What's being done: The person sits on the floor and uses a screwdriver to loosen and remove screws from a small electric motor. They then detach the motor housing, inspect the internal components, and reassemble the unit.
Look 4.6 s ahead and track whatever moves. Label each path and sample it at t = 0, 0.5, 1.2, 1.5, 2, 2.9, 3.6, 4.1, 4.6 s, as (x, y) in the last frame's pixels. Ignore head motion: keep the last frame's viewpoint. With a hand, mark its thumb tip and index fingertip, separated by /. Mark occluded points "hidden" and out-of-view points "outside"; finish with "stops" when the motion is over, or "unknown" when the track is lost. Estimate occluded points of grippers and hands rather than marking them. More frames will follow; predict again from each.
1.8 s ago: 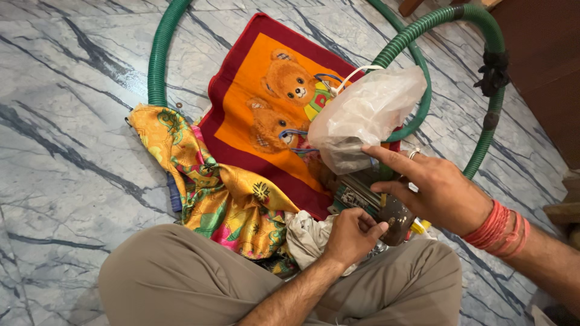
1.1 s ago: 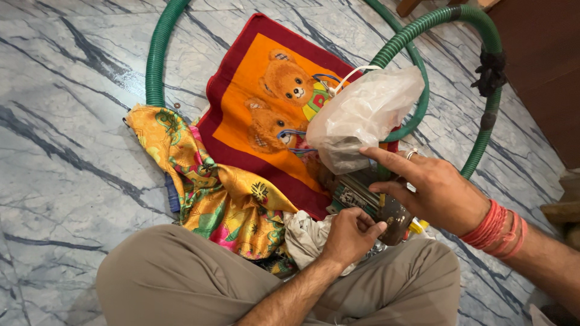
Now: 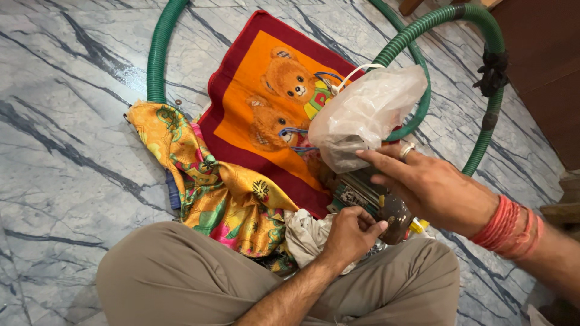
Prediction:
screwdriver with green handle and yellow shaft: hidden hidden hidden (378, 169) (420, 181) (381, 256) (358, 221) (352, 229) (349, 226)
left hand: (385, 224)/(372, 228) (386, 225)/(371, 229) (384, 226)/(371, 230) (384, 225)/(370, 229) (383, 226)/(369, 230) (390, 258)/(377, 248) (359, 222)/(360, 225) (352, 229)/(343, 245) (348, 228)/(344, 221)
right hand: (378, 187)/(360, 150) (366, 191)/(365, 165) (360, 202)/(358, 169) (383, 180)/(383, 149) (469, 173)/(466, 186) (364, 288)/(365, 270) (380, 247)/(419, 207) (382, 244)/(411, 206) (382, 243)/(410, 205)

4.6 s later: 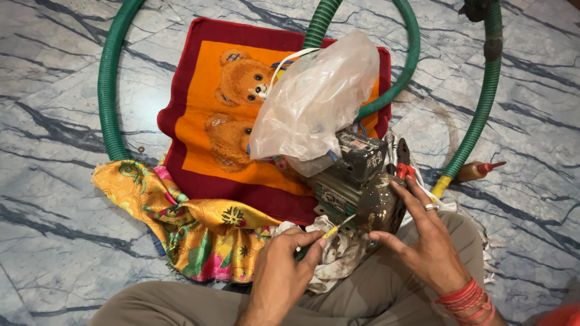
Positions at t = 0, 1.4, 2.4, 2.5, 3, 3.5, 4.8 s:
screwdriver with green handle and yellow shaft: (324, 237) (325, 229) (301, 233) (299, 232) (316, 258) (321, 247) (320, 239)
left hand: (322, 243)/(319, 232) (323, 236)/(323, 226) (304, 241)/(305, 222) (302, 245)/(299, 219) (299, 250)/(315, 256) (312, 251)/(315, 253) (312, 241)/(310, 242)

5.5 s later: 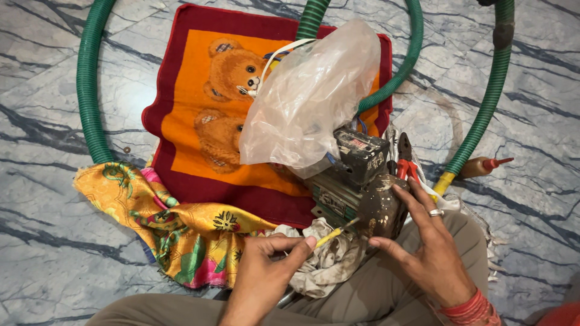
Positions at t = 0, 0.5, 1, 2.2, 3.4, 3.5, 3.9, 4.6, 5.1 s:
screwdriver with green handle and yellow shaft: (319, 243) (319, 242) (319, 241) (341, 260) (427, 292) (430, 292) (423, 263) (401, 264) (390, 274)
left hand: (310, 244)/(312, 243) (310, 243)/(311, 245) (310, 242)/(312, 246) (336, 269)/(334, 259) (341, 187)/(331, 166) (362, 232)/(355, 210) (336, 260)/(335, 246) (238, 53)/(240, 45) (328, 82)/(319, 73)
right hand: (372, 243)/(395, 186) (371, 242)/(394, 185) (372, 242)/(395, 185) (378, 243)/(413, 179) (419, 275)/(424, 260) (412, 268)/(430, 255) (374, 260)/(437, 219) (365, 254)/(410, 226) (356, 260)/(403, 238)

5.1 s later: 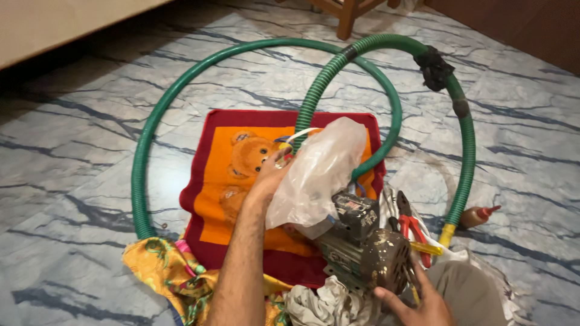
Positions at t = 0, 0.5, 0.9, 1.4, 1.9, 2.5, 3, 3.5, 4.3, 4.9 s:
screwdriver with green handle and yellow shaft: (415, 294) (412, 290) (403, 288) (403, 220) (384, 191) (402, 244) (397, 266) (434, 229) (399, 248) (431, 259)
small electric pump motor with green hoses and plastic cover: (353, 237) (352, 229) (351, 230) (341, 209) (334, 196) (331, 190) (339, 194) (341, 192) (344, 191) (346, 191)
left hand: (299, 154)/(293, 148) (311, 169)/(312, 167) (309, 171)/(309, 170) (285, 179)/(278, 179) (269, 187)/(258, 183) (380, 185)/(382, 171) (379, 188)/(349, 163) (383, 188)/(349, 165) (380, 187)/(353, 164) (384, 188)/(358, 160)
right hand: (379, 291)/(414, 257) (377, 289)/(414, 253) (368, 286)/(410, 255) (379, 240)/(391, 194) (370, 215)/(369, 173) (405, 233)/(400, 232) (399, 264)/(390, 255) (434, 233)/(421, 226) (402, 249)/(395, 247) (443, 259)/(422, 259)

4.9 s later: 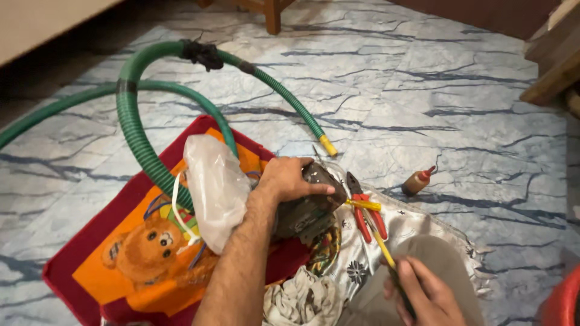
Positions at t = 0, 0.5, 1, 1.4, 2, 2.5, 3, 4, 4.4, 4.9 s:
screwdriver with green handle and yellow shaft: (392, 266) (401, 247) (366, 242) (373, 241) (345, 213) (374, 240) (356, 252) (359, 203) (358, 201) (361, 251)
small electric pump motor with green hoses and plastic cover: (295, 205) (311, 204) (299, 211) (295, 208) (293, 205) (295, 211) stops
right hand: (402, 266)/(385, 267) (397, 255)/(392, 245) (365, 250)/(361, 238) (367, 255)/(375, 235) (345, 228)/(347, 212) (369, 251)/(373, 237) (352, 261)/(364, 249) (338, 198)/(343, 207) (340, 199)/(344, 207) (356, 256)/(366, 250)

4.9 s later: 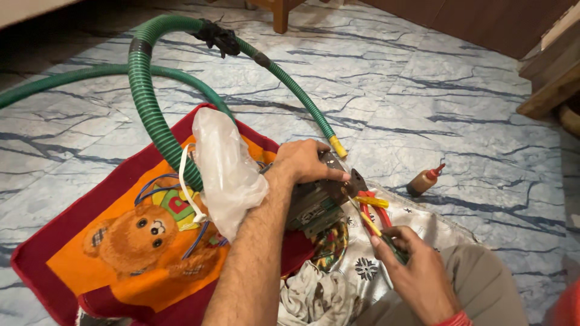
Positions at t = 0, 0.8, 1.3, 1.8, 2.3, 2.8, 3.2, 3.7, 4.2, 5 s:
screwdriver with green handle and yellow shaft: (380, 235) (370, 229) (369, 228) (365, 229) (357, 222) (362, 214) (358, 210) (393, 217) (399, 242) (388, 233)
small electric pump motor with green hoses and plastic cover: (306, 195) (306, 193) (305, 193) (305, 193) (307, 193) (309, 194) (308, 191) (306, 192) (306, 185) (293, 179)
left hand: (346, 181)/(324, 152) (345, 180)/(323, 152) (345, 180)/(324, 154) (345, 179)/(324, 154) (343, 179)/(322, 155) (345, 177)/(324, 156) (345, 177)/(323, 159) (347, 166)/(323, 149) (331, 211)/(310, 153) (301, 199)/(283, 150)
right hand: (376, 239)/(384, 235) (362, 233)/(373, 227) (367, 239)/(376, 225) (358, 231)/(371, 224) (354, 224)/(364, 231) (364, 214)/(375, 228) (362, 212)/(377, 221) (385, 217)/(391, 220) (400, 248)/(398, 247) (384, 241)/(390, 230)

